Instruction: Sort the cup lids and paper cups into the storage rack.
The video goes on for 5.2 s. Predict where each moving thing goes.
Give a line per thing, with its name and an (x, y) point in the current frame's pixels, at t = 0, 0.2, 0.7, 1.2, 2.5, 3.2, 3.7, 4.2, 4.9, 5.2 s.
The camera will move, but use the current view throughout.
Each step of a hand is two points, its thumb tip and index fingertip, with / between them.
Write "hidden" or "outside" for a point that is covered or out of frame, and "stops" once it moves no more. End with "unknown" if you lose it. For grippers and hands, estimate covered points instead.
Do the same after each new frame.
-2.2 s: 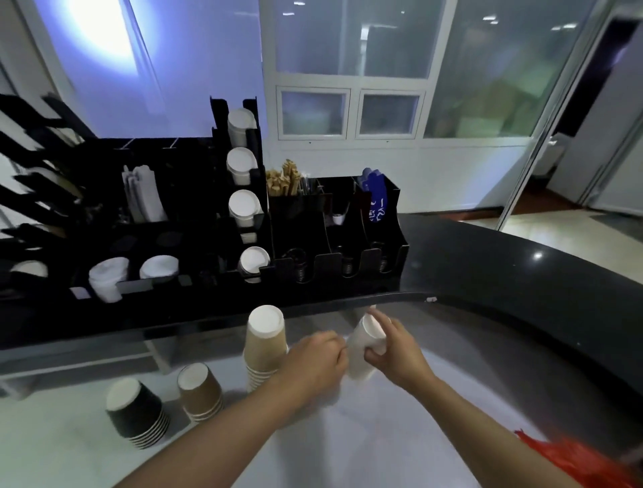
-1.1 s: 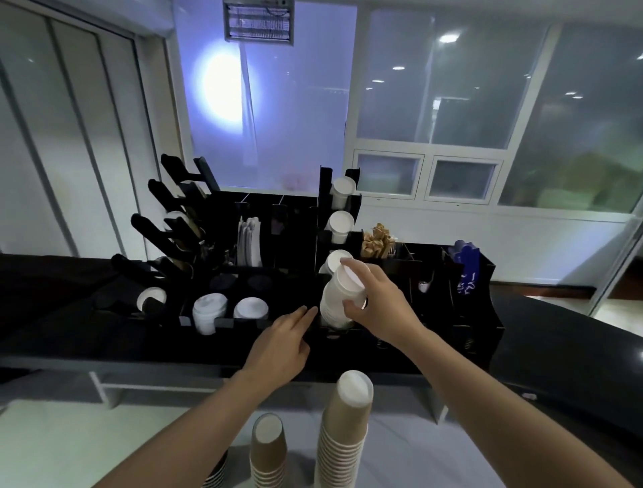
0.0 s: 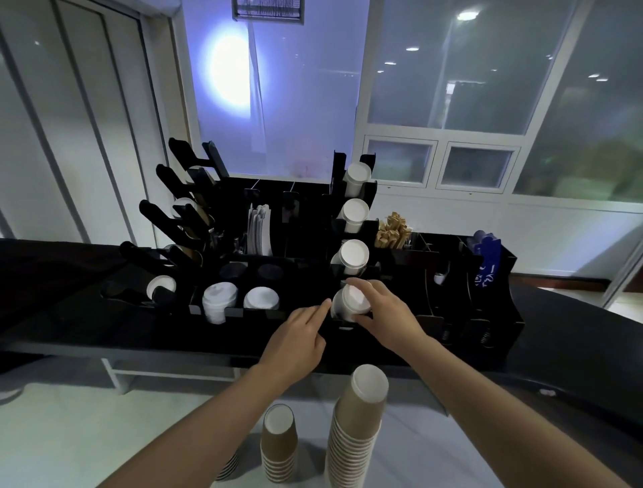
stack of large tan paper cups: (363, 402) (363, 402) (363, 402) (362, 403) (447, 397) (454, 388) (458, 386) (455, 394) (490, 377) (491, 384)
stack of large tan paper cups: (350, 458) (350, 458) (350, 458) (354, 476) outside outside outside outside outside (382, 475)
left hand: (317, 332)/(326, 296) (324, 331)/(327, 317) (326, 403)/(313, 428) (357, 468)/(344, 420) (438, 482)/(422, 479) (451, 477)/(431, 465) (451, 476)/(423, 452) outside/(431, 483) outside/(396, 454) outside/(388, 438)
right hand: (355, 318)/(349, 279) (362, 312)/(355, 280) (395, 372)/(389, 362) (355, 444)/(365, 390) (428, 419)/(429, 406) (429, 412)/(428, 409) (434, 407)/(430, 402) (433, 419)/(422, 417) (467, 393)/(464, 384) (468, 408)/(476, 387)

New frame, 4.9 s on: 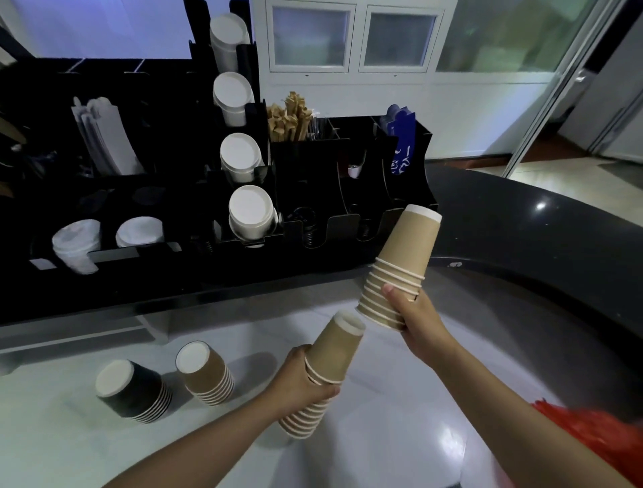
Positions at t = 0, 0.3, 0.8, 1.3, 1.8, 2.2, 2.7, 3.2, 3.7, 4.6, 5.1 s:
stack of large tan paper cups: (401, 267) (402, 274) (371, 279) (214, 259) outside outside outside outside outside stops
stack of large tan paper cups: (323, 372) (325, 359) (301, 368) (312, 342) (312, 342) (312, 342) (312, 342) (312, 342) (312, 342) (312, 342) (306, 333)
left hand: (342, 391)/(323, 353) (341, 381)/(314, 341) (331, 409)/(296, 341) (240, 341)/(191, 266) outside outside outside outside outside (242, 368)/(250, 365) (203, 352)/(207, 347)
right hand: (380, 286)/(380, 277) (381, 300)/(390, 277) (354, 314)/(356, 281) (203, 325)/(226, 264) outside outside outside outside (5, 125)/outside (292, 363)/(313, 331) (242, 373)/(269, 312)

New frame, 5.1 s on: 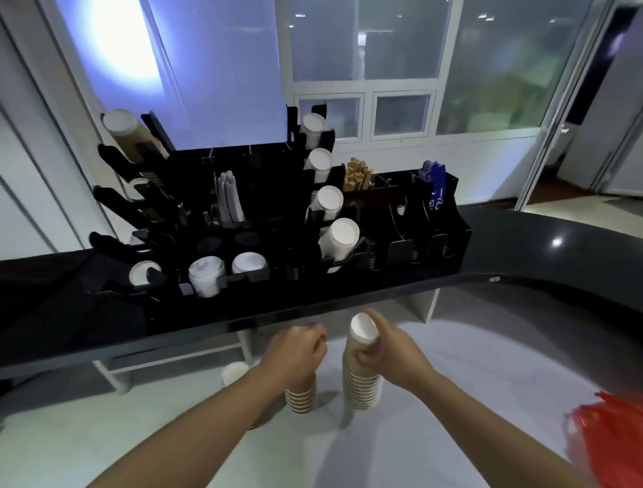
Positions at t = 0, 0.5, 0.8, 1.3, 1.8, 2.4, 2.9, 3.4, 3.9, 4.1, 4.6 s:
stack of large tan paper cups: (362, 360) (271, 237) (190, 158) (130, 134) (143, 167) (122, 162) stops
short stack of brown paper cups: (300, 395) (300, 395) (300, 395) (300, 395) (300, 395) (300, 395) (300, 395) (311, 383) (265, 316) (232, 272) (120, 179)
left hand: (321, 339)/(320, 338) (172, 248)/(179, 245) (80, 215)/(90, 208) (85, 204)/(92, 179) (95, 215)/(99, 185) (120, 231)/(129, 221) (212, 334)/(230, 320) (235, 386)/(249, 370) (196, 319)/(207, 307) (154, 284)/(165, 273) (75, 246)/(82, 223)
right hand: (353, 354)/(363, 310) (198, 232)/(215, 166) (86, 140)/(95, 67) (51, 115)/(64, 60) (108, 176)/(105, 132) (159, 188)/(162, 182) (259, 324)/(262, 310) (285, 371)/(288, 347) (237, 310)/(240, 278) (198, 265)/(198, 230) (79, 169)/(72, 125)

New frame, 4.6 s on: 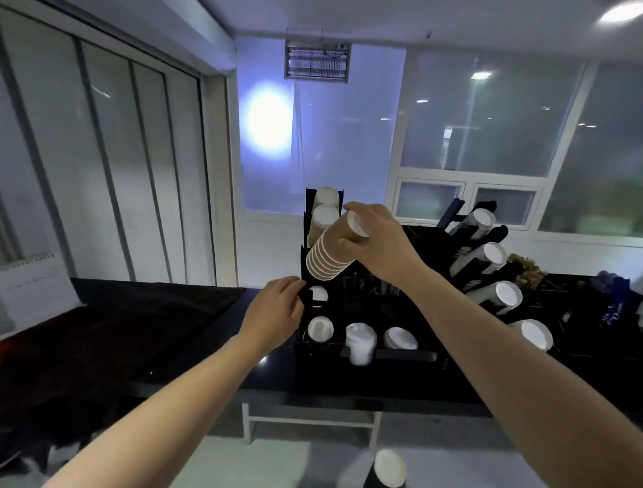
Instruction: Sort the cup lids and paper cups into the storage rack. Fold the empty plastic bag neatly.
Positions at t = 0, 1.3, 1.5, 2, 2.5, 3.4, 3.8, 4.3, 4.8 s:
short stack of brown paper cups: (336, 247) (320, 279) stops
stack of black paper cups: (386, 471) (386, 471) (386, 471) outside (379, 478) (332, 295) (322, 316) (318, 329) (324, 328)
left hand: (298, 298)/(303, 278) (297, 311)/(300, 284) (308, 323)/(314, 298) (361, 456)/(374, 443) (361, 448)/(375, 433) (293, 341)/(299, 324) (291, 345)/(298, 328) (302, 349)/(306, 343) (442, 421)/(426, 439)
right hand: (342, 241)/(345, 206) (315, 291)/(313, 261) (327, 296)/(330, 266) (375, 467)/(376, 426) (380, 475)/(376, 430) (334, 295)/(337, 257) (323, 326)/(330, 284) (321, 336)/(327, 300) (467, 418)/(474, 428)

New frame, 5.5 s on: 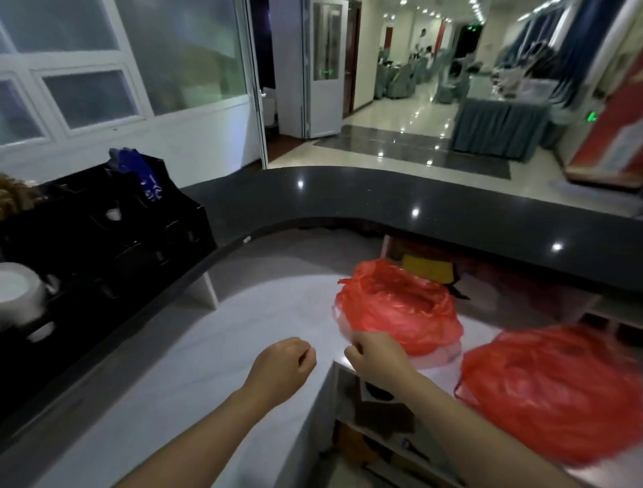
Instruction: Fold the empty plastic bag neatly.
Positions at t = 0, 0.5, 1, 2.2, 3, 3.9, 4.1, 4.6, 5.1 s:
red plastic bag: (400, 307) (400, 307) (400, 307) (366, 306) (307, 307) (309, 308) (310, 308) (310, 307) (315, 319)
left hand: (310, 349)/(302, 366) (339, 314)/(335, 325) (325, 301)/(326, 309) (311, 298)/(315, 298) (288, 355)/(288, 353) (275, 351)/(283, 357) (283, 350)/(289, 356) (260, 349)/(263, 353) (235, 367)/(238, 373)
right hand: (354, 349)/(367, 356) (370, 318)/(377, 326) (353, 293)/(360, 289) (389, 311)/(385, 304) (363, 337)/(360, 321) (348, 335)/(341, 334) (347, 333)/(343, 334) (373, 315)/(374, 317) (424, 324)/(422, 330)

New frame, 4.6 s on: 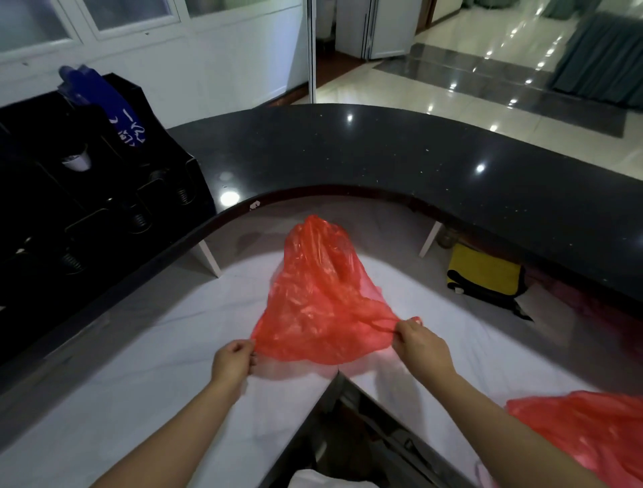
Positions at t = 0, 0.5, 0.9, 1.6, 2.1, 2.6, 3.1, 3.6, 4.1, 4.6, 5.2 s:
red plastic bag: (321, 300) (325, 315) (327, 316) (333, 331) (339, 337) (342, 339) (335, 339) (338, 342) (361, 342) (378, 352) (393, 366)
left hand: (252, 344)/(256, 349) (222, 360)/(226, 366) (224, 335)/(224, 331) (313, 289)/(321, 287) (309, 266)/(327, 248) (319, 266)/(324, 267) (294, 263)/(293, 257) (278, 247)/(279, 246) (328, 237)/(329, 234) (352, 260)/(355, 250) (291, 317)/(291, 320)
right hand: (396, 333)/(397, 335) (463, 352)/(458, 359) (445, 307)/(445, 318) (372, 275)/(369, 276) (398, 295)/(392, 292) (411, 291)/(405, 290) (423, 291)/(419, 289) (485, 314)/(473, 295) (419, 267)/(420, 248) (377, 247)/(378, 251) (404, 254)/(404, 259)

